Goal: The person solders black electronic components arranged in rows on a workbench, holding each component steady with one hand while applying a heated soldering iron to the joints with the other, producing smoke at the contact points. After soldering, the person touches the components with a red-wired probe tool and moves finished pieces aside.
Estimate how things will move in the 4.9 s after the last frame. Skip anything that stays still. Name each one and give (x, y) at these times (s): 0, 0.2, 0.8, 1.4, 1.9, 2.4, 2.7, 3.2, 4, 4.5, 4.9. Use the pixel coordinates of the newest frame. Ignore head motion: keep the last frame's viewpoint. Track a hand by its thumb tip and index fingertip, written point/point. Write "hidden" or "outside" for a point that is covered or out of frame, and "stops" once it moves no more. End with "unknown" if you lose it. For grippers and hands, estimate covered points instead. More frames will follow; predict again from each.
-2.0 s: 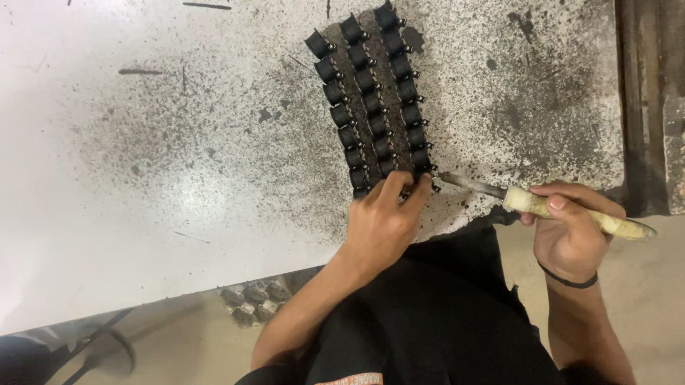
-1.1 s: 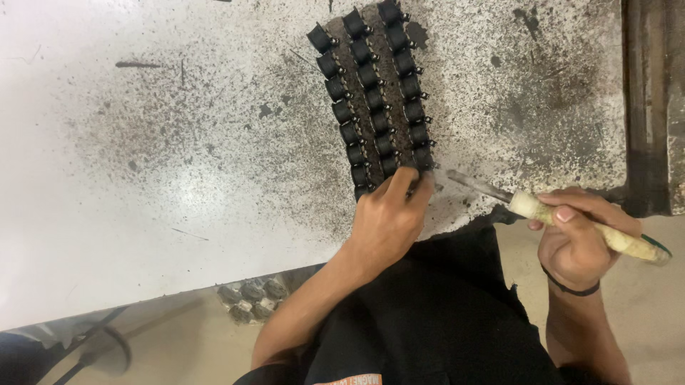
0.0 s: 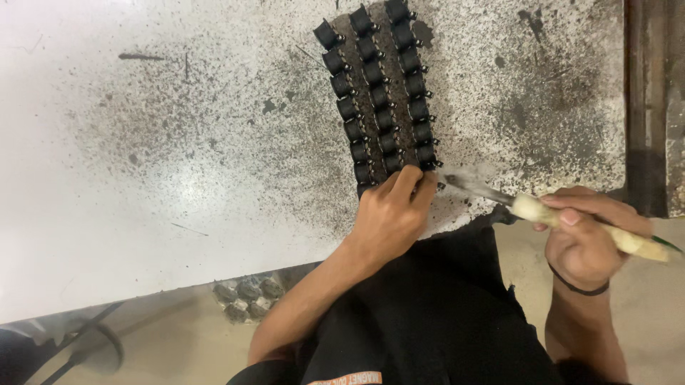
soldering iron with cream taped handle: (544, 214) (565, 201) (532, 195) (533, 201) (539, 195) (570, 188) (535, 181) (529, 170) (534, 171) (529, 172) (575, 158)
left hand: (417, 196)/(430, 175) (406, 200)/(419, 180) (417, 179)/(430, 155) (417, 177)/(428, 154) (418, 173)/(427, 154) (411, 177)/(427, 148) (407, 147)/(430, 112) (412, 153)/(426, 133) (415, 146)/(423, 131) (416, 147)/(425, 130) (410, 152)/(423, 132)
right hand: (577, 213)/(558, 203) (599, 204)/(581, 194) (560, 194)/(541, 191) (555, 202)/(539, 194) (564, 194)/(547, 190) (599, 188)/(578, 184) (559, 182)/(546, 174) (555, 170)/(541, 166) (561, 169)/(542, 164) (556, 171)/(540, 162) (592, 160)/(576, 151)

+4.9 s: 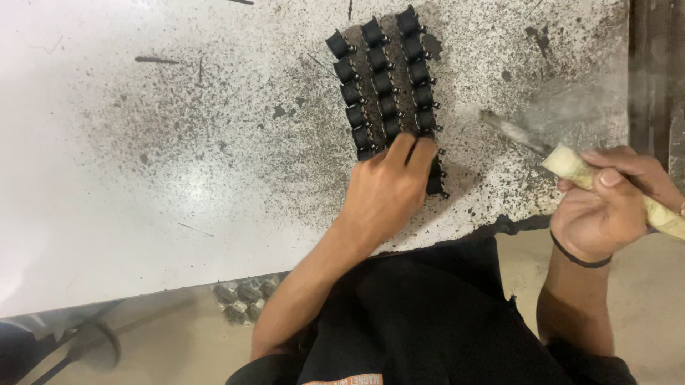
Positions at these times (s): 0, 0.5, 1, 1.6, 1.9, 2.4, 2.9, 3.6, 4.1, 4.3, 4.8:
soldering iron with cream taped handle: (578, 171) (522, 163) (528, 159) (532, 150) (536, 150) (537, 151) (532, 151) (522, 131) (525, 130) (526, 131) (536, 127)
left hand: (415, 160)/(429, 142) (406, 133)/(426, 109) (419, 131)/(429, 116) (420, 133)/(424, 121) (423, 134)/(427, 122) (415, 137)/(425, 122) (414, 135)/(423, 120) (404, 112)/(418, 91) (418, 107)/(424, 93) (416, 107)/(418, 99) (409, 108)/(422, 93)
right hand: (595, 174)/(579, 164) (545, 165)/(538, 159) (549, 162)/(540, 157) (556, 148)/(542, 148) (562, 147)/(546, 148) (564, 147)/(549, 146) (562, 146)/(548, 144) (546, 129)/(532, 125) (550, 128)/(536, 126) (552, 128)/(536, 128) (560, 124)/(546, 123)

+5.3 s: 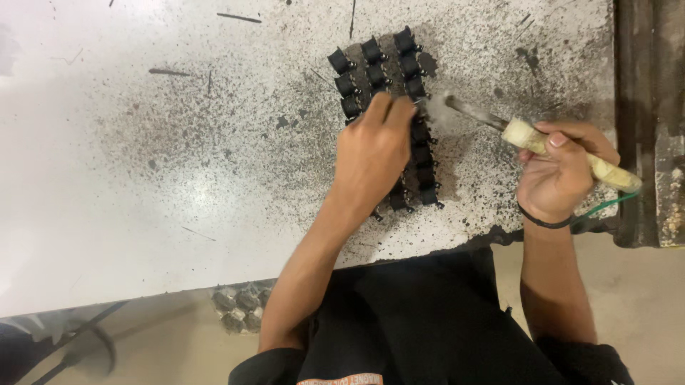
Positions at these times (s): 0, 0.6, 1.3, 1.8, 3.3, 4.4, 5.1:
soldering iron with cream taped handle: (534, 139) (541, 115) (520, 116) (520, 116) (532, 88) (515, 90) (522, 85)
small coil of solder wire: (413, 104) hidden hidden hidden (416, 12) hidden hidden
left hand: (391, 118)/(398, 113) (28, 168)/(41, 134) (407, 101)/(417, 85) (406, 97)/(420, 84) (388, 37)/(401, 31) (409, 71)/(414, 63) (406, 67)/(413, 59)
right hand: (559, 139)/(544, 137) (566, 107)/(550, 108) (539, 113)/(528, 110) (541, 111)/(528, 110) (557, 84)/(555, 79) (536, 82)/(523, 83) (538, 76)/(525, 76)

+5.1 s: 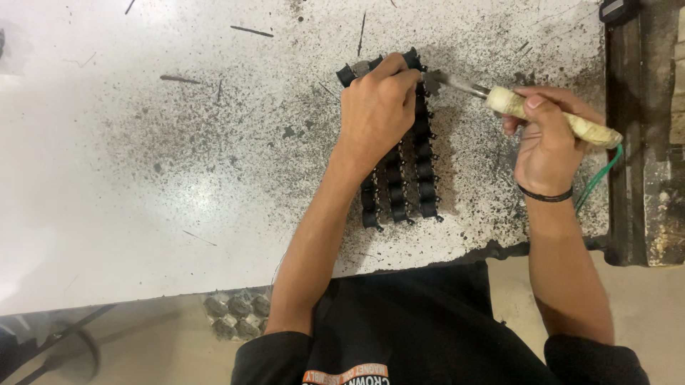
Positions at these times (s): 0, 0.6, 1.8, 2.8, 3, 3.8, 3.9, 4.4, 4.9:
soldering iron with cream taped handle: (519, 106) (519, 105) (510, 81) (510, 84) (510, 83) (514, 84) (501, 90) (498, 92) (498, 98)
small coil of solder wire: hidden hidden hidden hidden hidden (355, 60) (360, 67) (333, 39) (329, 79)
left hand: (410, 84)/(417, 77) (412, 81)/(413, 79) (402, 63)/(412, 50) (412, 52)/(416, 49) (414, 51)/(417, 48) (364, 49)/(367, 38) (370, 58)/(369, 44) (342, 42)/(343, 25) (348, 67)/(351, 43)
right hand: (535, 98)/(523, 98) (535, 94)/(527, 90) (526, 64)/(518, 61) (527, 63)/(516, 63) (523, 60)/(512, 64) (533, 66)/(518, 68) (519, 72)/(505, 72) (515, 79)/(503, 69) (513, 83)/(504, 74)

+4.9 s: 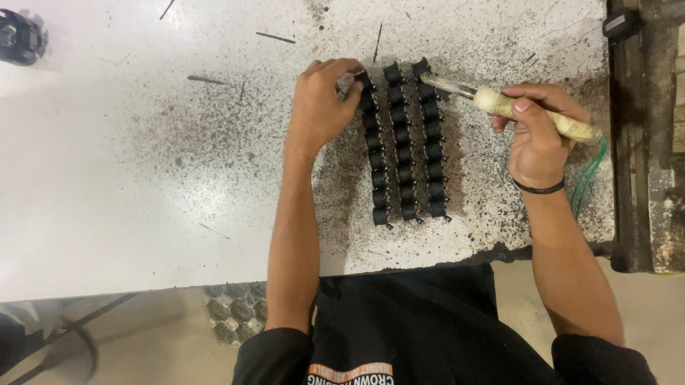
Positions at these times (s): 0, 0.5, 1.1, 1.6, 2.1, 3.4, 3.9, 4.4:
soldering iron with cream taped handle: (505, 106) (489, 117) (482, 122) (496, 115) (537, 146) outside stops
small coil of solder wire: (345, 83) hidden hidden (354, 81) (343, 79) hidden hidden (361, 272)
left hand: (363, 72)/(366, 50) (395, 85)/(401, 78) (404, 84)/(402, 83) (373, 61)/(375, 54) (353, 65)/(359, 45) (250, 222)/(250, 219) (258, 220)/(258, 210) (361, 284)/(384, 272)
right hand: (520, 90)/(511, 82) (492, 100)/(483, 90) (487, 107)/(477, 100) (505, 95)/(493, 88) (566, 136)/(555, 121) unknown

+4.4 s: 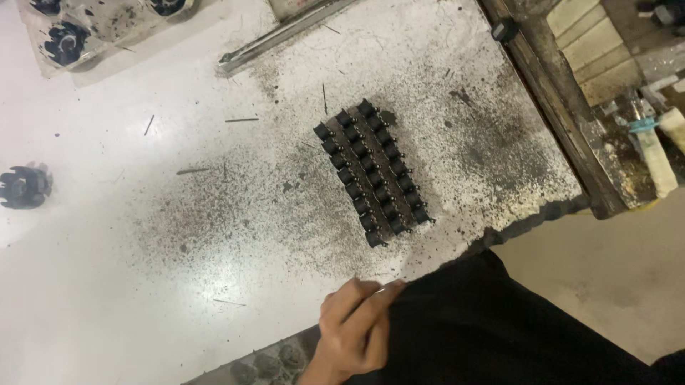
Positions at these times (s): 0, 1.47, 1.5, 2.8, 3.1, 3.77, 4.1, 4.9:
taped test probe with red wires: hidden (557, 184) (539, 187) (476, 189) (471, 189) (478, 180) (461, 169) (453, 149)
small coil of solder wire: (377, 293) hidden hidden (282, 311) stops
left hand: (381, 305)/(396, 285) (520, 302)/(515, 292) (502, 301)/(499, 291) (279, 285)/(278, 284) (280, 286)/(278, 282) (279, 288)/(275, 294) stops
right hand: (586, 36)/(593, 14) (562, 202)/(553, 177) (550, 200)/(537, 176) (465, 203)/(456, 195) (454, 204)/(446, 195) (464, 198)/(454, 188) (446, 184)/(438, 178) (436, 165)/(427, 160)

